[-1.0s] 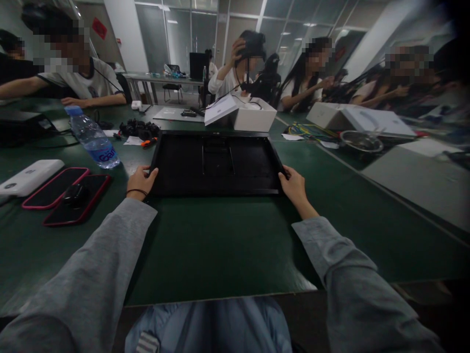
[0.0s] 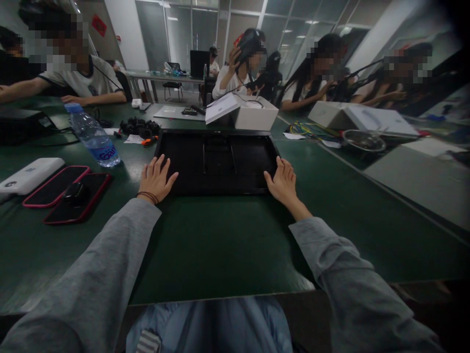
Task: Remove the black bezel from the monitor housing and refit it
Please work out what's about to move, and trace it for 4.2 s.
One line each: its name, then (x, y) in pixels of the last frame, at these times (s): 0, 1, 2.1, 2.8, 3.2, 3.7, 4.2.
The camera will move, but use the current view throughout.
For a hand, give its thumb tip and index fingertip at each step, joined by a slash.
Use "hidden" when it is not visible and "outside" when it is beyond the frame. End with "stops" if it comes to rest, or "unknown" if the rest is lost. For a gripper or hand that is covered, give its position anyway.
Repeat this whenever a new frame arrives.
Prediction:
right hand: (266, 172)/(277, 157) (267, 173)/(276, 158) (268, 174)/(271, 161) (269, 175)/(273, 161) (270, 176)/(268, 169) (269, 176)/(270, 166) (269, 175)/(272, 163)

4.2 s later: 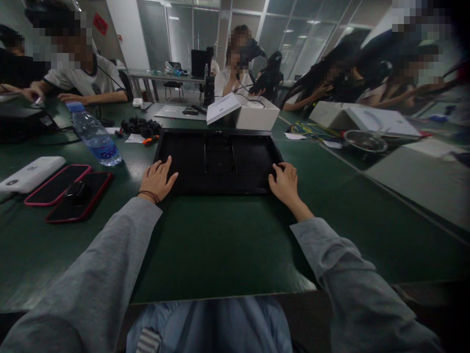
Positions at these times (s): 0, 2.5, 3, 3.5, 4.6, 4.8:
black rectangular monitor bezel: (218, 161) (313, 159) (341, 162) (362, 140) (228, 134) (220, 135)
black monitor housing: (218, 163) (312, 161) (339, 162) (333, 165) stops
right hand: (270, 175)/(273, 163) (337, 189)/(364, 187) (355, 199)/(392, 198) (358, 185)/(408, 175) (293, 165)/(308, 150) (281, 170)/(289, 158)

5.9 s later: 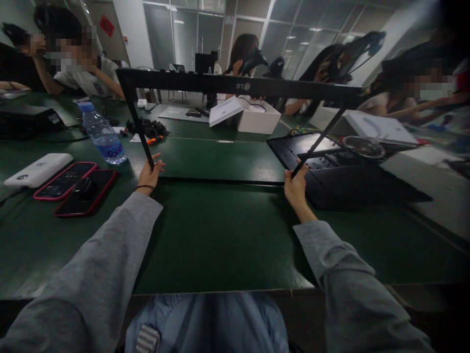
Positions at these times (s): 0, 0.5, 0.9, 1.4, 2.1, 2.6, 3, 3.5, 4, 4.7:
black rectangular monitor bezel: (229, 133) (228, 133) (226, 135) (221, 160) (219, 169) stops
left hand: (161, 161)/(159, 155) (161, 168)/(155, 157) (161, 167)/(154, 159) (163, 173)/(161, 171) (164, 176)/(160, 173) (182, 184)/(180, 172) (184, 191)/(182, 175) (183, 190)/(179, 181) (184, 191)/(175, 186) (184, 190)/(174, 185)
right hand: (286, 171)/(296, 160) (282, 175)/(290, 164) (286, 172)/(289, 165) (282, 178)/(283, 173) (279, 181)/(279, 178) (280, 181)/(279, 176) (298, 168)/(314, 151) (277, 172)/(291, 156) (275, 173)/(283, 160) (288, 169)/(291, 158)

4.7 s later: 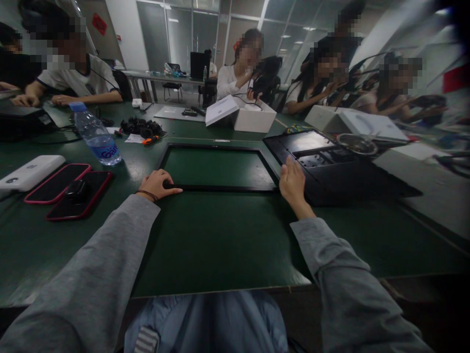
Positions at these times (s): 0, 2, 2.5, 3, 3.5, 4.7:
black rectangular monitor bezel: (216, 167) (223, 148) (226, 152) (225, 159) (225, 159) (218, 161)
left hand: (181, 190)/(171, 186) (177, 176)/(166, 172) (182, 182)/(174, 176) (184, 186)/(178, 182) (166, 170)/(162, 165) (162, 166)/(150, 157)
right hand: (285, 167)/(287, 156) (311, 162)/(296, 163) (286, 171)/(288, 164) (283, 174)/(286, 167) (284, 175)/(285, 168) (281, 170)/(289, 162)

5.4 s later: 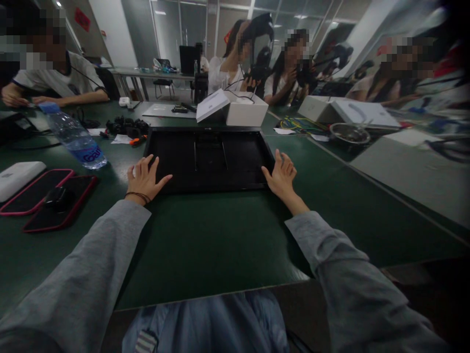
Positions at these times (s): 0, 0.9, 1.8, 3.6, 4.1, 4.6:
black rectangular monitor bezel: (208, 159) (208, 159) (209, 161) hidden (262, 118) (215, 135)
black monitor housing: (208, 160) (208, 161) (208, 162) (319, 156) stops
left hand: (169, 176)/(158, 158) (148, 171)/(144, 161) (144, 171)/(140, 163) (149, 171)/(150, 167) (144, 165)/(136, 159) unknown
right hand: (263, 166)/(276, 150) (271, 170)/(273, 158) (265, 167)/(269, 158) unknown

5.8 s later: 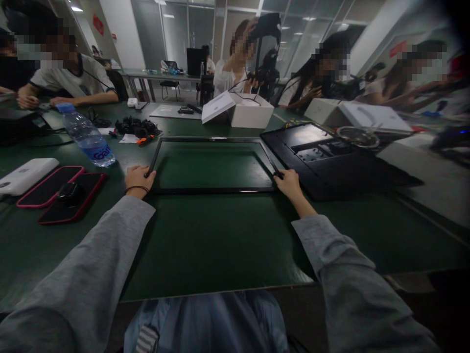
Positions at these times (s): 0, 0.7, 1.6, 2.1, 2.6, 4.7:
black rectangular monitor bezel: (213, 166) (214, 169) (215, 165) (216, 156) (215, 138) (217, 154)
black monitor housing: (327, 160) (327, 160) (332, 158) (331, 160) hidden (217, 156)
left hand: (155, 172)/(155, 172) (171, 175)/(170, 168) (180, 187)/(172, 185) (178, 182)/(171, 180) (170, 171)/(166, 171) unknown
right hand: (275, 176)/(273, 175) (276, 177)/(274, 167) (320, 175)/(328, 164) (335, 191)/(367, 189) unknown

